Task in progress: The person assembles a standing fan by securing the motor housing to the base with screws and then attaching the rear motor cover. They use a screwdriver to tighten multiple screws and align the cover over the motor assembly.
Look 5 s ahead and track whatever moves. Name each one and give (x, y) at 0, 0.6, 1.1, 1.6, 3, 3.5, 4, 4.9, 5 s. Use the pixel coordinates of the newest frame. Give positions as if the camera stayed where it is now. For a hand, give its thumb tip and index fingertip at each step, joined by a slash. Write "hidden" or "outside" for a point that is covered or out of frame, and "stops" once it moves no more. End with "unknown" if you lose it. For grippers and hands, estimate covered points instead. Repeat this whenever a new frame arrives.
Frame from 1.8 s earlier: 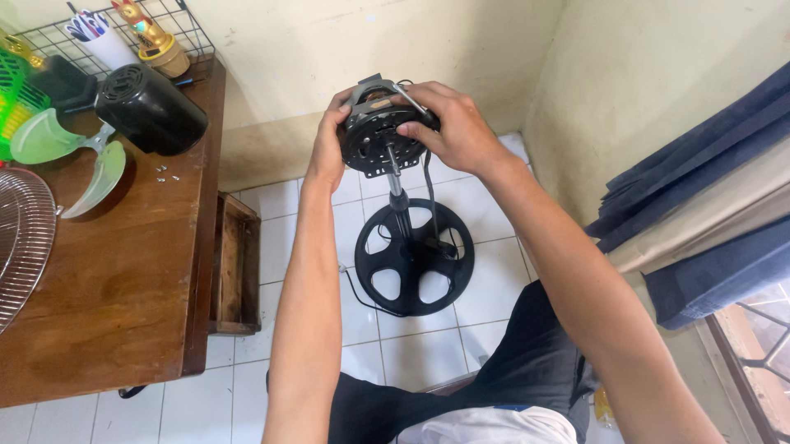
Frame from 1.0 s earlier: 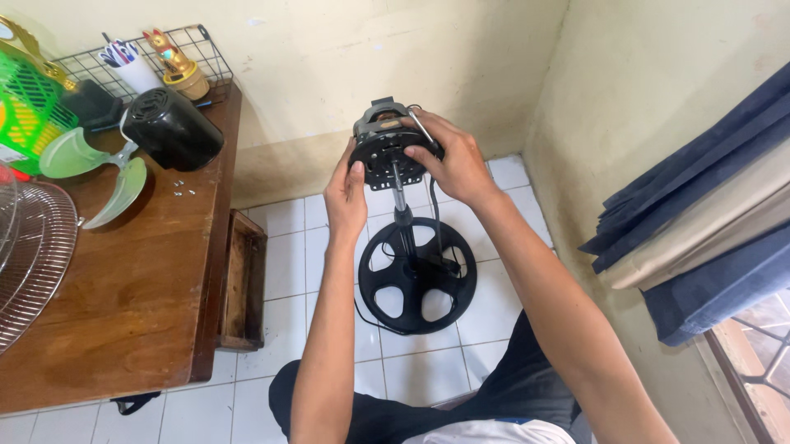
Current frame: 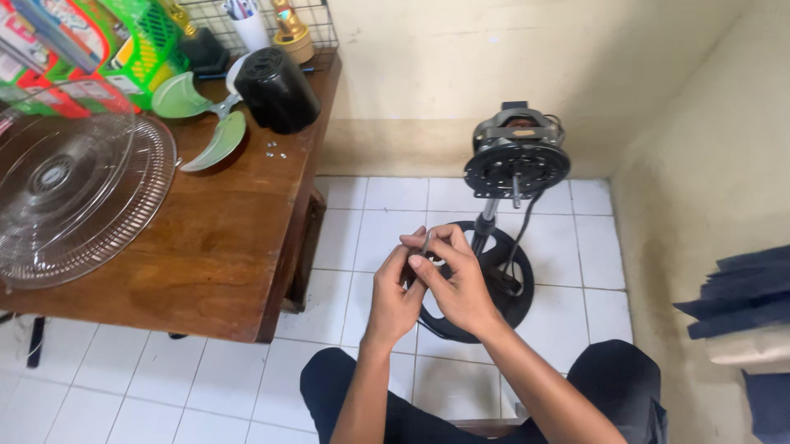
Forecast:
black-handled screwdriver: (417, 257) (233, 194) (249, 189) (255, 188) (247, 195) (236, 206) (454, 310) (477, 311) (479, 305)
small silver screw: hidden hidden hidden hidden (356, 193) (463, 239) (497, 279) (472, 289) (473, 285)
left hand: (429, 264)/(425, 232) (246, 194)/(243, 187) (261, 188)/(259, 185) (264, 186)/(262, 183) (260, 193)/(257, 188) (251, 206)/(247, 195) (458, 279)/(467, 281) (470, 286)/(478, 289) (469, 285)/(477, 288)
right hand: (415, 261)/(408, 239) (330, 238)/(323, 225) (294, 165)/(294, 159) (275, 150)/(277, 144) (358, 195)/(357, 196) (469, 242)/(466, 237) (502, 281)/(498, 277) (495, 313)/(495, 298) (486, 322)/(488, 302)

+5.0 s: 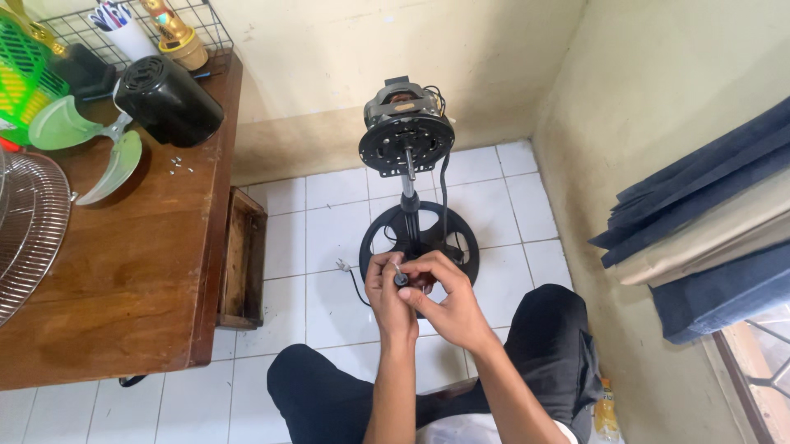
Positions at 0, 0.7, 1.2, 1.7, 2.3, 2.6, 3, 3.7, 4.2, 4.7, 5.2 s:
black-handled screwdriver: (401, 277) (426, 274) (420, 279) (427, 280) (425, 284) (426, 278) (436, 258) (424, 211) (423, 194) (427, 194) (439, 198)
small silver screw: (396, 260) (396, 249) (385, 254) (392, 254) (408, 256) (412, 250) (425, 232) (412, 190) hidden hidden hidden
left hand: (393, 261)/(400, 263) (381, 256)/(390, 251) (380, 260)/(391, 251) (388, 258)/(399, 252) (398, 255)/(409, 257) (405, 249)/(415, 254) (396, 220)/(393, 197) (387, 133)/(394, 112) (410, 143)/(408, 121) stops
right hand: (405, 291)/(405, 273) (427, 283)/(428, 269) (422, 289)/(420, 276) (429, 283)/(423, 271) (422, 297)/(414, 251) (424, 290)/(414, 246) (437, 271)/(428, 231) (428, 227)/(416, 191) (422, 204)/(418, 172) (424, 202)/(424, 177) (435, 203)/(444, 190)

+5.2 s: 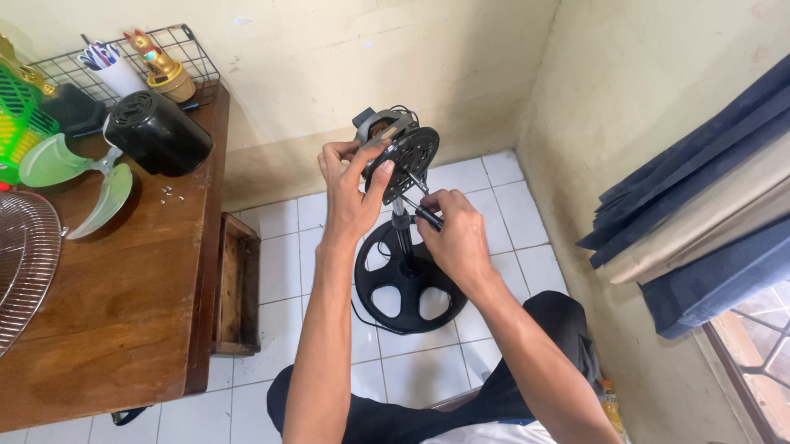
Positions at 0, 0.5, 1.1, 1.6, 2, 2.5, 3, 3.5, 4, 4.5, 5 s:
black-handled screwdriver: (423, 213) (417, 208) (418, 206) (419, 208) (421, 207) (418, 203) (421, 203) (416, 207) (424, 212) (414, 205) (407, 200)
left hand: (390, 165)/(388, 146) (381, 159)/(387, 148) (375, 159)/(386, 148) (375, 159)/(385, 144) (376, 160)/(385, 144) (376, 161)/(385, 144) (373, 160)/(383, 143) (373, 161)/(382, 144) (375, 162)/(384, 145) (370, 161)/(380, 145) (365, 156)/(379, 142)
right hand: (420, 218)/(427, 205) (418, 208)/(429, 217) (417, 212)/(432, 217) (415, 217)/(430, 210) (417, 211)/(432, 202) (418, 206)/(435, 209) (417, 212)/(432, 207) (415, 221)/(423, 202) (418, 219)/(427, 209) (410, 219)/(421, 197) (409, 211)/(411, 195)

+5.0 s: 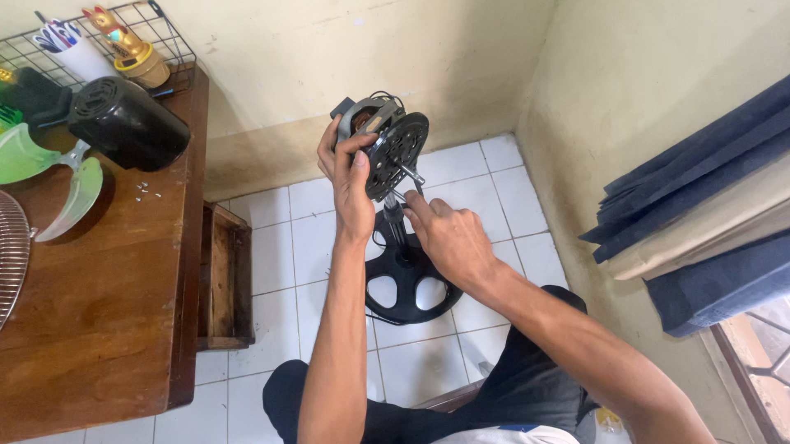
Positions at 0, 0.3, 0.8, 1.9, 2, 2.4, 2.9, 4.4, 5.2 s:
black-handled screwdriver: (405, 201) (408, 202) (411, 209) (403, 204) (403, 203) (405, 210) (486, 175) (447, 235) (335, 259)
left hand: (358, 155)/(373, 138) (356, 153)/(373, 138) (355, 153)/(372, 136) (359, 152)/(370, 139) (356, 153)/(369, 138) (369, 148)/(370, 135) (354, 146)/(359, 133) (357, 261)/(331, 229) (249, 280)/(215, 257)
right hand: (408, 213)/(409, 196) (411, 207)/(410, 199) (408, 220)/(407, 194) (407, 208)/(398, 188) (407, 206)/(398, 189) (399, 215)/(397, 191) (451, 176)/(461, 165) (441, 249)/(434, 211) (325, 276)/(323, 249)

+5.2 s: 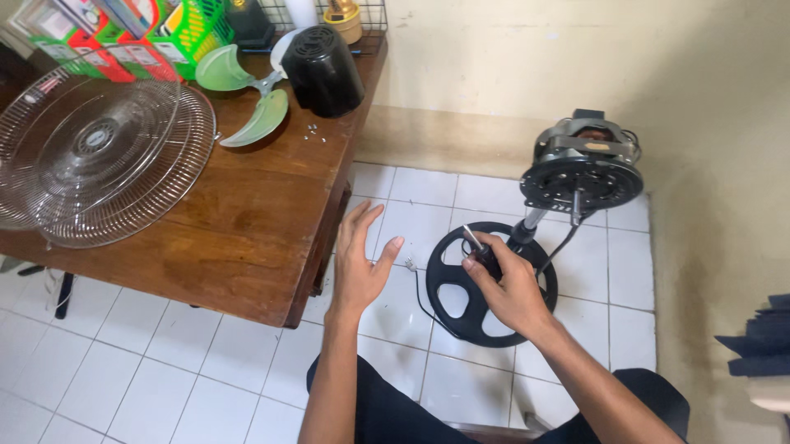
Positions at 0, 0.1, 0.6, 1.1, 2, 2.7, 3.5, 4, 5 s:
black-handled screwdriver: (481, 252) (465, 245) (356, 188) (335, 169) (352, 173) (350, 172) (431, 229) (563, 293) (590, 349)
small silver screw: hidden hidden (301, 131) (301, 131) (307, 128) (324, 155) (350, 197) (508, 260) (558, 310)
left hand: (401, 240)/(379, 207) (378, 228)/(356, 199) (324, 203)/(306, 188) (319, 198)/(307, 190) (310, 135)/(307, 132) (310, 140)/(306, 140) (347, 197)/(348, 195) (490, 255)/(489, 252) (530, 303)/(538, 297)
right hand: (467, 263)/(471, 238) (447, 254)/(451, 232) (345, 197)/(347, 187) (324, 178)/(332, 166) (337, 175)/(340, 170) (336, 174)/(339, 167) (411, 237)/(411, 224) (554, 313)/(550, 289) (593, 370)/(593, 343)

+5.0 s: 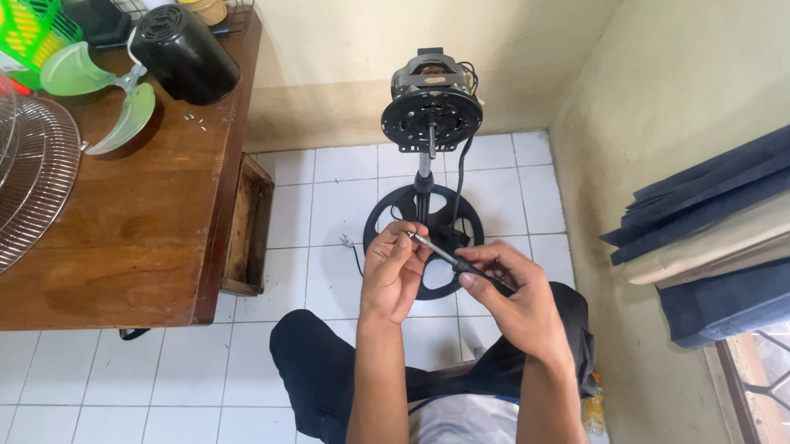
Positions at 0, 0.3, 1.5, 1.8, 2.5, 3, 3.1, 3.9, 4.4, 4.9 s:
black-handled screwdriver: (458, 263) (460, 264) (465, 212) (463, 182) (461, 170) (461, 168) (464, 167) (475, 166) stops
small silver screw: (409, 233) (415, 236) (452, 181) (450, 151) (446, 140) hidden hidden hidden hidden hidden
left hand: (405, 237)/(412, 231) (410, 240)/(416, 232) (443, 183)/(455, 187) (441, 156)/(451, 159) (441, 161)/(443, 149) (433, 137)/(431, 140) (440, 137)/(434, 142) (450, 73)/(432, 49) (448, 82)/(432, 57) (441, 90)/(428, 63)
right hand: (463, 279)/(460, 256) (465, 281)/(462, 259) (465, 227)/(469, 212) (461, 195)/(469, 182) (458, 179)/(466, 167) (459, 185)/(468, 162) (462, 182)/(471, 161) (472, 171)/(481, 159) (469, 178)/(490, 156) (468, 170)/(478, 171)

